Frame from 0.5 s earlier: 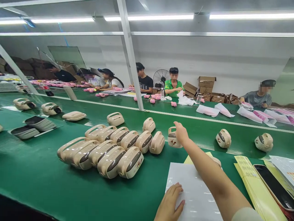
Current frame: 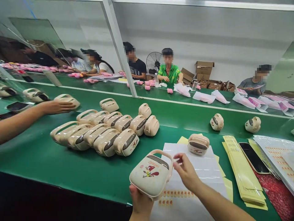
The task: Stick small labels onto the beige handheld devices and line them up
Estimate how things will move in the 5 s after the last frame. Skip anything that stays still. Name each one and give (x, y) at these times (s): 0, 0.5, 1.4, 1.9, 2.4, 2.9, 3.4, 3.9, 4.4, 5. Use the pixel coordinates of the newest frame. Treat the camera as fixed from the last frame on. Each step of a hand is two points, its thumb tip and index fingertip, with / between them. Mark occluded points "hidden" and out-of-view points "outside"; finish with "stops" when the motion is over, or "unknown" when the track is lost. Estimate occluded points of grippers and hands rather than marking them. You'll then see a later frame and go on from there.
beige handheld device: (151, 175) (151, 174) (165, 179) (167, 180) (168, 183) (140, 185) (139, 187) (151, 185) (175, 193) (176, 194)
left hand: (125, 185)/(143, 162) (136, 171)/(144, 165) (149, 177)/(161, 167) (150, 178)/(161, 170) (153, 179)/(163, 170) (121, 189)/(136, 172) (113, 198)/(129, 175) (143, 209)/(135, 171) (175, 217)/(175, 180) (178, 218)/(176, 180)
right hand: (172, 167)/(172, 161) (176, 205)/(170, 203) (177, 175)/(180, 177) (179, 176)/(179, 180) (177, 176)/(182, 161) (171, 203)/(169, 196) (174, 202)/(166, 205) (174, 200)/(170, 200) (178, 185)/(179, 185) (181, 185)/(181, 187)

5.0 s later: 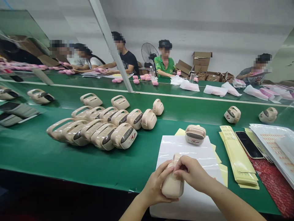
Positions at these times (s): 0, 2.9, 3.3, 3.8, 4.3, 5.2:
beige handheld device: (173, 180) hidden (178, 164) (180, 164) (179, 163) (191, 152)
right hand: (178, 173)/(177, 173) (233, 133)/(233, 134) (191, 158)/(194, 161) (182, 162)/(187, 165) (184, 163)/(184, 169) (207, 141)/(208, 134)

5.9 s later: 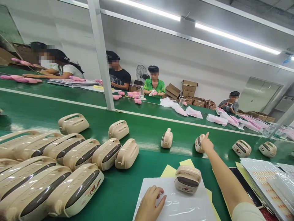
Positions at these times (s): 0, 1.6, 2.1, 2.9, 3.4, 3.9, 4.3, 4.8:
beige handheld device: (200, 144) (239, 161) stops
beige handheld device: (167, 139) hidden hidden outside outside stops
right hand: (202, 139)/(208, 132) (229, 176)/(228, 178) (220, 172)/(221, 171) (222, 171)/(221, 171) (204, 205)/(205, 206) outside outside outside

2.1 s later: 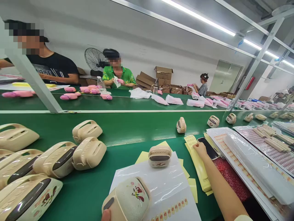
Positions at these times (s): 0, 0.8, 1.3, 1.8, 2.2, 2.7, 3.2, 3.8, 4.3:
beige handheld device: hidden (139, 198) (145, 194) (147, 195) (147, 196) (147, 196) (131, 200) (127, 200) hidden
right hand: (192, 144)/(193, 143) (193, 143)/(193, 143) (169, 169)/(172, 170) (148, 191)/(155, 188) (149, 191)/(156, 190) (153, 190)/(156, 192) (191, 143)/(192, 148) (190, 150)/(189, 148) outside

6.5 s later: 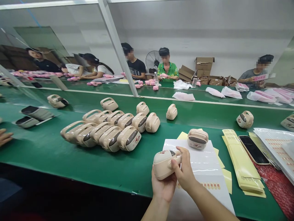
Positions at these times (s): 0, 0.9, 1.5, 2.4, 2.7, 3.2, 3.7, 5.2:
beige handheld device: (166, 165) (139, 167) (154, 169) (173, 177) stops
left hand: (159, 163)/(162, 155) (121, 171)/(124, 161) (143, 177)/(146, 157) (172, 194)/(168, 167) stops
right hand: (174, 161)/(177, 147) (167, 196)/(162, 194) (173, 170)/(176, 171) (178, 170)/(176, 172) (178, 172)/(175, 174) (169, 179)/(165, 154) (176, 170)/(174, 172) (174, 169)/(174, 172)

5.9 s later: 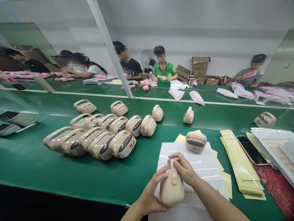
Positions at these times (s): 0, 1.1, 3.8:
beige handheld device: (172, 185) (212, 118) (212, 118)
beige handheld device: (188, 115) (188, 115) (171, 160)
left hand: (169, 208)/(168, 176) (179, 146)/(179, 149) (165, 149)/(166, 145)
right hand: (174, 163)/(169, 160) (207, 111)/(211, 111) (234, 133)/(234, 132)

